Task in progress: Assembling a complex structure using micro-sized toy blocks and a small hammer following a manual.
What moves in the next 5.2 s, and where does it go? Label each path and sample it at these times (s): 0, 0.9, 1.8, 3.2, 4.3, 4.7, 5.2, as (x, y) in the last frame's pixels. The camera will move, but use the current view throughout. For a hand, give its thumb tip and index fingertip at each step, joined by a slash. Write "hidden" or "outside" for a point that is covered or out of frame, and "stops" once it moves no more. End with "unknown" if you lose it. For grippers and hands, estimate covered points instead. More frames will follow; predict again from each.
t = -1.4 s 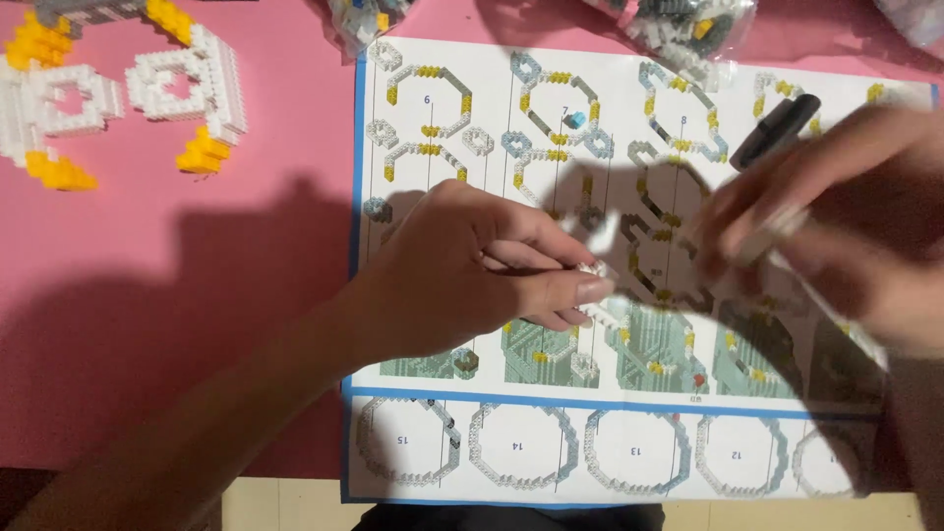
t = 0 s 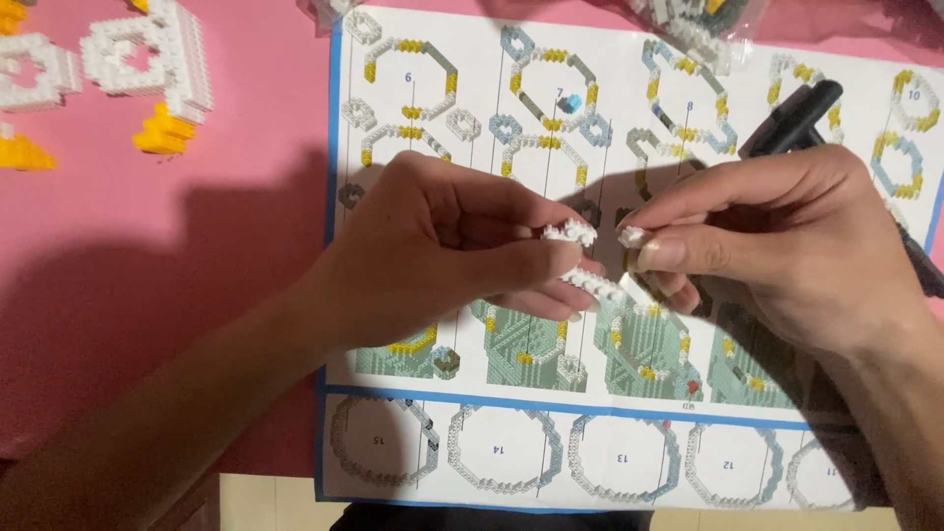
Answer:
white micro-block curved assembly: (575, 268) (573, 288) (570, 298) (563, 307) (565, 310) stops
small white micro block: (631, 237) (598, 242) (597, 250) (590, 258) (585, 266) (590, 274) (594, 275)
left hand: (565, 265)/(587, 240) (573, 251)/(588, 283) (571, 258)/(577, 295) (574, 261)/(551, 314) (581, 269)/(565, 321) (581, 280)/(593, 294) (579, 278)/(594, 298)
right hand: (647, 253)/(632, 220) (630, 248)/(605, 247) (627, 258)/(604, 252) (616, 275)/(596, 254) (600, 282)/(588, 259) (610, 291)/(599, 269) (613, 288)/(595, 269)

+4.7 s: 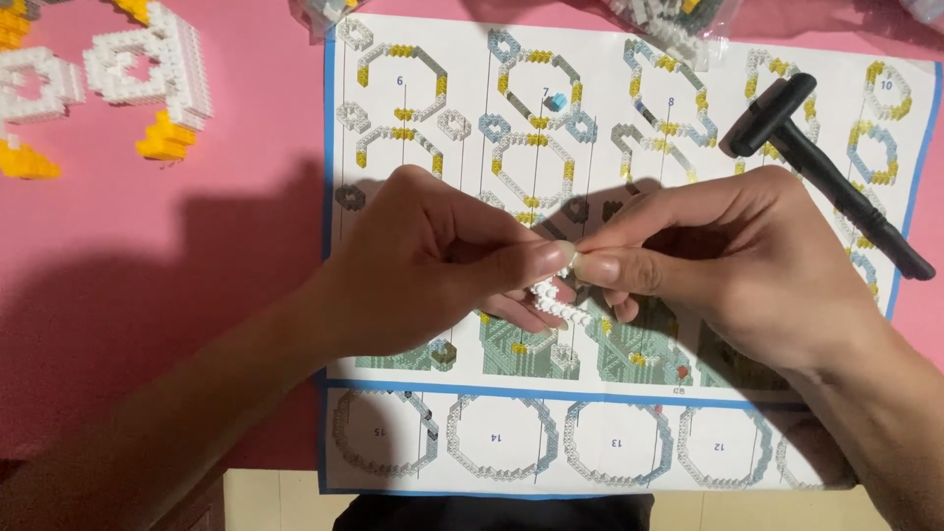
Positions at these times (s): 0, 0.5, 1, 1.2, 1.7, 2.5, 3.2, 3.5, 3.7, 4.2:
left hand: (561, 263)/(574, 278) (559, 261)/(574, 281) (557, 250)/(557, 298) (558, 250)/(561, 296) (559, 252)/(571, 281) (556, 248)/(576, 262) (555, 247)/(574, 260) (557, 248)/(572, 266) (557, 252)/(572, 267) (561, 260)/(575, 276)
right hand: (591, 276)/(581, 255) (594, 273)/(577, 255) (603, 263)/(579, 248) (602, 260)/(577, 246) (602, 258)/(579, 248) (600, 250)/(578, 249) (600, 254)/(579, 245) (591, 253)/(573, 249) (586, 256)/(572, 255) (584, 261)/(573, 259)

